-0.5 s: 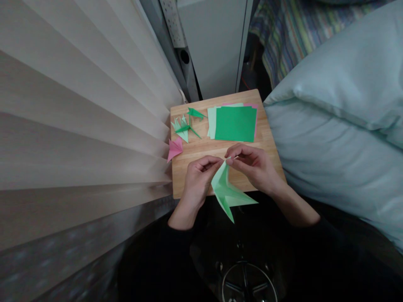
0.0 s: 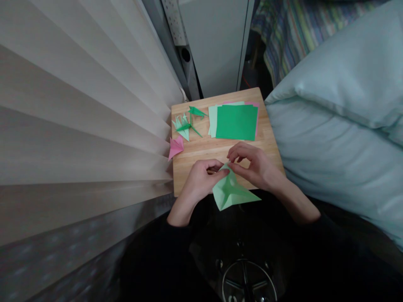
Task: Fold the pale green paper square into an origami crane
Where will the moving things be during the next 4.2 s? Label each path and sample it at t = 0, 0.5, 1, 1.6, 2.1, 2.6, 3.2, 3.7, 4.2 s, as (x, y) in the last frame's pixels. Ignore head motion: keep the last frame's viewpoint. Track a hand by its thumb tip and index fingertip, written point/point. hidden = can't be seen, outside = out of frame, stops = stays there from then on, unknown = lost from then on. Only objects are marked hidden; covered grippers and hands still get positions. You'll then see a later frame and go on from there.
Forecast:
creased pale green paper: (229, 189) (222, 186) (228, 189) (228, 190) (226, 187) (227, 190) (218, 192) (226, 192) (227, 199)
left hand: (235, 171)/(228, 175) (226, 165)/(222, 169) (229, 167)/(225, 170) (229, 166)/(226, 166) (228, 163)/(222, 161) (227, 164)/(224, 164) (228, 165)/(225, 167) (226, 166)/(225, 169) (234, 181)/(231, 182)
right hand: (229, 166)/(231, 167) (225, 169)/(229, 172) (224, 172)/(227, 175) (222, 173)/(224, 174) (222, 167)/(227, 171) (221, 172)/(225, 175) (222, 186)/(222, 186) (224, 183)/(231, 185) (232, 199)/(232, 196)

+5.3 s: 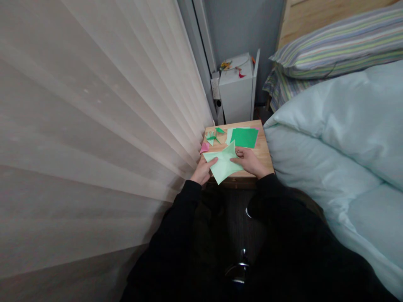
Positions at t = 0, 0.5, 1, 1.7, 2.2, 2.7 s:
creased pale green paper: (224, 163) (223, 163) (228, 162) (224, 162) (221, 157) (223, 150)
left hand: (220, 158)/(219, 155) (216, 161)/(217, 160) (222, 157)/(223, 158) (221, 154)/(220, 158) (218, 151)/(215, 156) (211, 147)/(214, 141)
right hand: (229, 161)/(232, 156) (229, 159)/(229, 158) (235, 157)/(235, 152) (231, 158)/(227, 146) (228, 158)/(226, 142) (233, 155)/(230, 150)

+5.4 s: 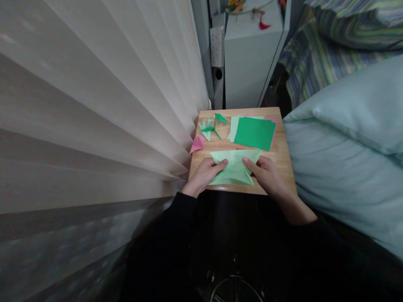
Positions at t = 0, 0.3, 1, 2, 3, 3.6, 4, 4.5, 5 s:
left hand: (230, 159)/(225, 169) (227, 158)/(224, 166) (224, 152)/(224, 158) (222, 161)/(223, 156) (225, 165)/(225, 150) (232, 168)/(232, 156) (232, 172)/(235, 159) (230, 171)/(236, 158) (230, 174)/(238, 158)
right hand: (241, 159)/(237, 161) (240, 160)/(231, 164) (237, 173)/(224, 165) (244, 164)/(242, 166) (243, 158)/(243, 155) (234, 171)/(235, 169) (231, 173)/(230, 167) (231, 174)/(229, 168) (232, 172)/(230, 170)

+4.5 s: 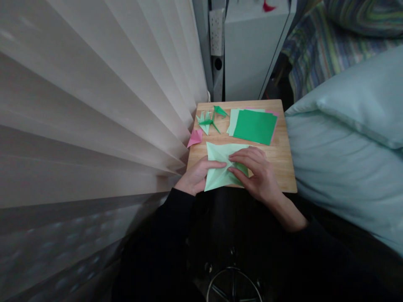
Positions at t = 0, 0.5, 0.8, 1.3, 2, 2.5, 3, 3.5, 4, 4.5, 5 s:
creased pale green paper: (227, 164) (228, 165) (229, 161) (229, 157) (233, 150) (232, 156) (231, 156) (227, 153) (231, 154) (243, 154) (237, 156)
left hand: (228, 166)/(235, 152) (228, 168)/(237, 153) (226, 161)/(231, 149) (224, 153)/(224, 144) (236, 165)/(222, 137) (225, 161)/(228, 145) (236, 164)/(232, 148) (228, 160)/(226, 145) (223, 159)/(223, 136) (235, 166)/(240, 147) (236, 161)/(231, 161)
right hand: (229, 169)/(227, 162) (231, 167)/(228, 165) (234, 164)/(241, 143) (231, 171)/(239, 157) (242, 159)/(243, 164) (233, 165)/(233, 165) (232, 164)/(231, 164) (242, 158)/(241, 149) (240, 153)/(239, 160) (242, 153)/(245, 156) (247, 157)/(255, 158)

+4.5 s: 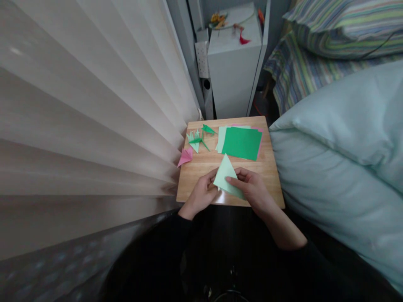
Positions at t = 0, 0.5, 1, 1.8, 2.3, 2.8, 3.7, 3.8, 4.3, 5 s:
creased pale green paper: (227, 176) (221, 178) (221, 181) (221, 190) (222, 193) (222, 190) (221, 188) (223, 186) (219, 190) (203, 189)
left hand: (220, 188)/(226, 168) (221, 183)/(218, 181) (214, 175)/(215, 171) (206, 170)/(210, 171) (200, 169)/(204, 165) unknown
right hand: (224, 178)/(228, 178) (229, 181)/(238, 181) (229, 177)/(235, 178) (232, 178)/(238, 188) (232, 180)/(236, 188) (233, 178)/(235, 187) (221, 185)/(221, 188) (223, 183)/(222, 186) (224, 184)/(220, 174) (217, 206)/(208, 188)

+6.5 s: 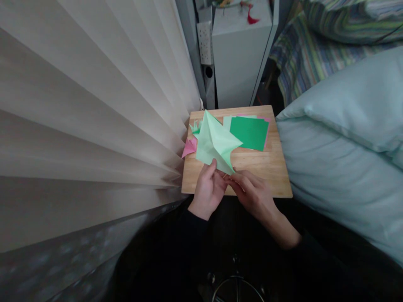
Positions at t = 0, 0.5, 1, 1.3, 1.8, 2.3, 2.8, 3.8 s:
creased pale green paper: (215, 143) (216, 150) (216, 165) (221, 157) (222, 155) (224, 158) (222, 162) (220, 158)
left hand: (217, 156)/(222, 155) (225, 163)/(218, 158) (225, 168)/(220, 162) (209, 159)/(211, 162) (210, 159)/(204, 157) (205, 157)/(201, 157) (241, 171)/(237, 169) (227, 163)/(229, 171)
right hand: (231, 182)/(225, 182) (233, 179)/(227, 172) (235, 177)/(229, 171) (239, 173)/(235, 170) (240, 173)/(236, 168) (242, 171)/(238, 167) (241, 169)/(241, 168) (235, 174)/(237, 164)

